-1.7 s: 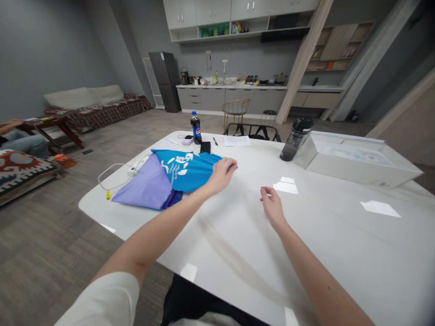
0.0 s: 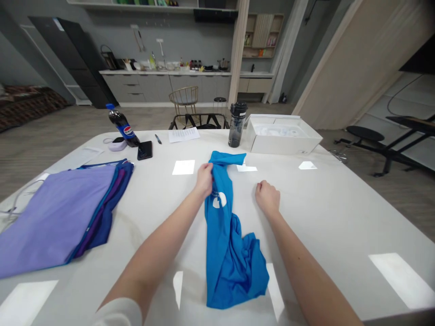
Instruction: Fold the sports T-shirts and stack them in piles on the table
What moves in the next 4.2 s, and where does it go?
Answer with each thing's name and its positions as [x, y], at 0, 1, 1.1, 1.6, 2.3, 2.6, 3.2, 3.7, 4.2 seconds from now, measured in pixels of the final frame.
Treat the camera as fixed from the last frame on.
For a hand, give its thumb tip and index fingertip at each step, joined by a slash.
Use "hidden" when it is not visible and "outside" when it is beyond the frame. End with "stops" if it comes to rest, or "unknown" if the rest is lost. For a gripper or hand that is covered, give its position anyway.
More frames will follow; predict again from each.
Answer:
bright blue sports T-shirt: [226, 231] [211, 224] [211, 224] [210, 224] [197, 229] [196, 221] [212, 214] [216, 216] [213, 211]
left hand: [214, 164]/[213, 167] [152, 165]/[144, 160] [158, 166]/[152, 159] [182, 172]/[185, 174] [165, 185]/[164, 179] [129, 171]/[130, 169] [147, 169]/[147, 163] [186, 171]/[178, 166] [189, 157]/[184, 153]
right hand: [260, 184]/[260, 188] [214, 179]/[214, 180] [214, 180]/[214, 180] [212, 187]/[211, 180] [178, 184]/[185, 180] [195, 170]/[197, 172] [264, 169]/[267, 168] [231, 168]/[233, 163] [229, 159]/[235, 154]

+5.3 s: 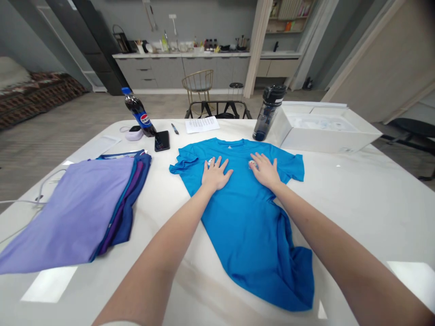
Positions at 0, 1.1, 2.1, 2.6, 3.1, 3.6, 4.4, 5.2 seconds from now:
bright blue sports T-shirt: [243, 206] [238, 196] [242, 233] [234, 236] [230, 224] [229, 212] [233, 214] [236, 224]
left hand: [233, 170]/[228, 159] [248, 234]/[257, 235] [201, 300]/[192, 298] [210, 178]/[207, 169] [190, 157]/[186, 150] [197, 145]/[194, 147] [193, 155]/[185, 148] [194, 161]/[188, 153]
right hand: [252, 162]/[251, 155] [284, 234]/[282, 222] [317, 302]/[335, 311] [252, 181]/[252, 179] [257, 168]/[256, 163] [253, 146]/[255, 145] [281, 159]/[290, 154] [308, 172]/[311, 178]

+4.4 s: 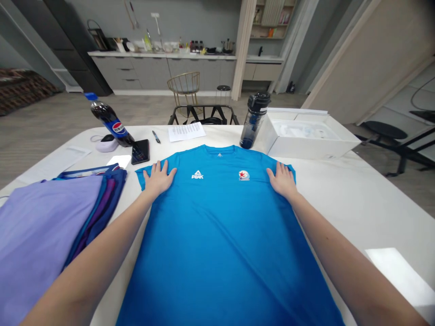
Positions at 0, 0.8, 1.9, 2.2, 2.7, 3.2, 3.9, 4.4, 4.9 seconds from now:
bright blue sports T-shirt: [221, 231] [224, 242] [225, 250] [225, 250] [225, 250] [225, 250] [225, 229] [226, 225] [232, 227]
left hand: [175, 167]/[166, 159] [177, 174]/[170, 165] outside/[291, 313] [218, 251]/[217, 222] [208, 273]/[207, 240] [246, 210]/[250, 195] [256, 155]/[253, 152] [253, 154]/[252, 154] [239, 142]/[242, 147]
right hand: [269, 168]/[277, 162] [295, 182]/[299, 188] [264, 205]/[264, 190] [250, 222]/[250, 202] [247, 228]/[248, 205] [284, 186]/[288, 180] [302, 181]/[303, 181] [297, 172]/[297, 177] [234, 141]/[238, 150]

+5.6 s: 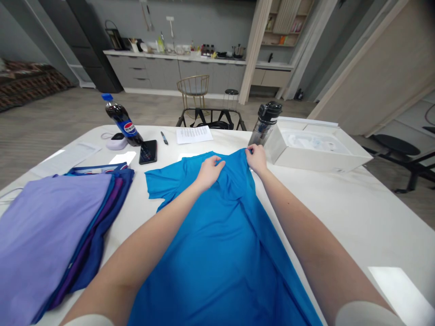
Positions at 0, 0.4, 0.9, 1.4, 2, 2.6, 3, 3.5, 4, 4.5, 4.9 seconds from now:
bright blue sports T-shirt: [217, 235] [212, 236] [213, 251] [211, 257] [215, 247] [201, 250] [203, 233] [201, 239] [203, 237] [207, 239] [207, 239]
left hand: [223, 162]/[222, 163] [210, 173]/[209, 164] [220, 188]/[219, 175] [230, 218]/[235, 214] [233, 217]/[234, 215] [211, 230]/[222, 219] outside/[227, 315] outside outside outside [221, 316]/[220, 301]
right hand: [246, 150]/[246, 150] [235, 157]/[235, 152] [231, 203]/[231, 189] [255, 250]/[258, 246] [278, 287]/[282, 280] outside outside/[254, 319] outside outside outside [253, 315]/[253, 309]

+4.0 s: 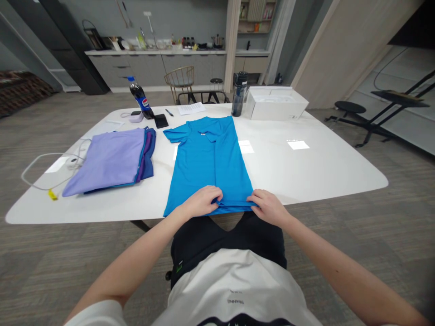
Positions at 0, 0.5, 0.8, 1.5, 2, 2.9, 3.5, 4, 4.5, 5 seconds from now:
bright blue sports T-shirt: [209, 165] [212, 169] [212, 169] [212, 169] [212, 169] [208, 161] [217, 171] [218, 170] [222, 169] [220, 176]
left hand: [217, 202]/[220, 203] [227, 190]/[226, 189] [223, 167]/[222, 167] [206, 128]/[203, 128] [198, 121]/[197, 121] [184, 108]/[181, 112] [206, 122]/[208, 121] [205, 120]/[204, 121] [208, 114]/[207, 112] [218, 131]/[217, 126]
right hand: [253, 204]/[247, 203] [245, 194]/[244, 194] [238, 167]/[239, 171] [223, 118]/[221, 116] [224, 115]/[223, 116] [195, 115]/[194, 115] [223, 126]/[227, 128] [226, 126]/[229, 130] [231, 117]/[234, 119] [226, 132]/[228, 128]

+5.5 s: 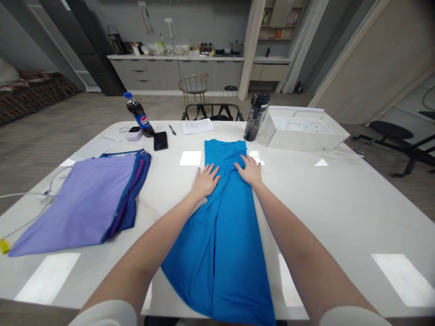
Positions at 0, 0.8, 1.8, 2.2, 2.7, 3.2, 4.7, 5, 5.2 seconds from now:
bright blue sports T-shirt: [224, 226] [226, 220] [229, 217] [229, 219] [228, 219] [228, 196] [229, 151] [227, 166] [227, 164]
left hand: [220, 176]/[219, 168] [201, 217]/[194, 215] [216, 279]/[223, 273] [210, 286]/[216, 280] [197, 300]/[207, 307] [208, 206]/[210, 201] [210, 123]/[212, 125] [210, 138]/[211, 139] [209, 134]/[210, 135]
right hand: [237, 162]/[241, 155] [218, 211]/[213, 205] [235, 248]/[230, 240] [237, 263]/[231, 251] [269, 299]/[264, 297] [260, 197]/[257, 201] [252, 127]/[250, 131] [243, 143]/[243, 144] [245, 139]/[244, 140]

